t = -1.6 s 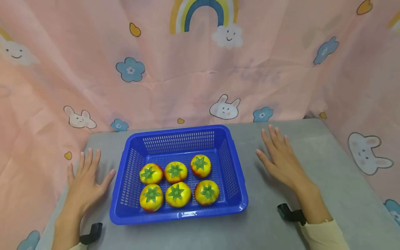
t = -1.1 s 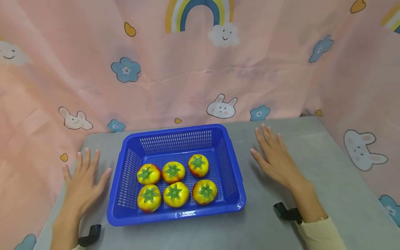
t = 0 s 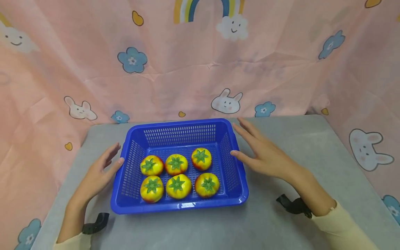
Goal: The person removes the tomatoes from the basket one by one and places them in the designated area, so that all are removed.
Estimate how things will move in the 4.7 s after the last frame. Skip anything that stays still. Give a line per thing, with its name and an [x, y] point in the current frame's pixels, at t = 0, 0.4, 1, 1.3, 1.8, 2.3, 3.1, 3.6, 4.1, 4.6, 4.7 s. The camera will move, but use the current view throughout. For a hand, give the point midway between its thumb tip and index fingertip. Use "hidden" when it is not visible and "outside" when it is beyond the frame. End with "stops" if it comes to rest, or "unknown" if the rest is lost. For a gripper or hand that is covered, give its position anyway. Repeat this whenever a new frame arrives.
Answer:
yellow-red tomato with green stem: [202, 159] [202, 159] [202, 159] [202, 159] [200, 158] [199, 159] [196, 160] [194, 156] [201, 146] [212, 138] [215, 138]
right hand: [237, 138] [224, 142] [210, 148] [205, 149] [198, 151] [199, 156] [198, 160] [197, 155] [203, 149] [214, 139] [217, 138]

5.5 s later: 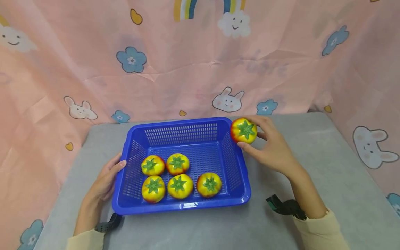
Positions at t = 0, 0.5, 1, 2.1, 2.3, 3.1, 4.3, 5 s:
yellow-red tomato with green stem: [244, 131] [253, 132] [255, 135] [250, 141] [250, 142] stops
right hand: [246, 131] [256, 132] [256, 134] [254, 140] [254, 139] [255, 136] [214, 154] [202, 168]

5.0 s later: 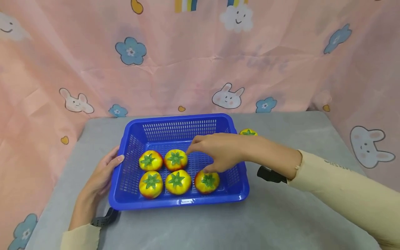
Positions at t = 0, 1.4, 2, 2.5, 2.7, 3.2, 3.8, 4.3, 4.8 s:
yellow-red tomato with green stem: [207, 181] [204, 184] [204, 184] [202, 184] [202, 183] [204, 179] [212, 162] [220, 154] [232, 145]
right hand: [200, 164] [208, 184] [207, 185] [204, 184] [205, 184] [205, 182] [214, 162] [223, 155] [236, 146]

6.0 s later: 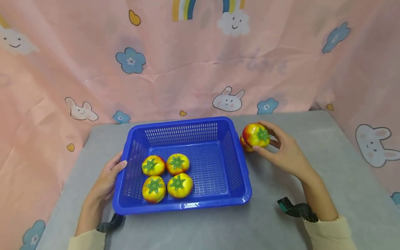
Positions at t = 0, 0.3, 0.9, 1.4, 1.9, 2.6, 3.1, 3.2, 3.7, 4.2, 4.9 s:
yellow-red tomato with green stem: [256, 135] [261, 135] [269, 135] [273, 137] [271, 140] stops
right hand: [260, 135] [265, 134] [274, 133] [277, 135] [276, 138] [274, 139] [275, 139] [276, 139] [274, 137] [258, 131] [231, 136]

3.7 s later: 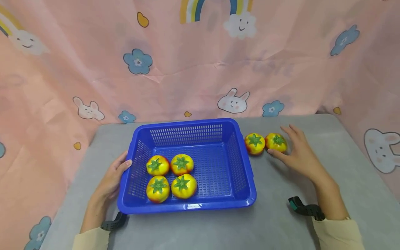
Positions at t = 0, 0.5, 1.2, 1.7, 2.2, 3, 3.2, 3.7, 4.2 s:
right hand: [280, 139] [263, 133] [236, 137] [217, 144] [199, 150] [187, 161] [186, 163] [184, 164] [183, 165]

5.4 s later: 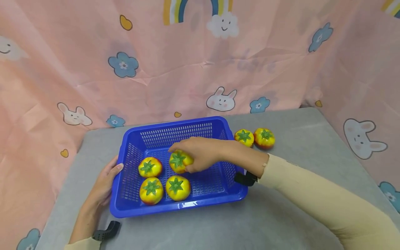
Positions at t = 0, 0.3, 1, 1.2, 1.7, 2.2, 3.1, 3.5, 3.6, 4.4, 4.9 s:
yellow-red tomato with green stem: [181, 161] [184, 157] [198, 153] [199, 151] [204, 149] [210, 144] [224, 145] [232, 141] [234, 141] [250, 138] [258, 138]
right hand: [183, 161] [186, 158] [200, 155] [201, 152] [208, 150] [215, 145] [228, 145] [235, 142] [237, 142] [255, 138] [262, 138]

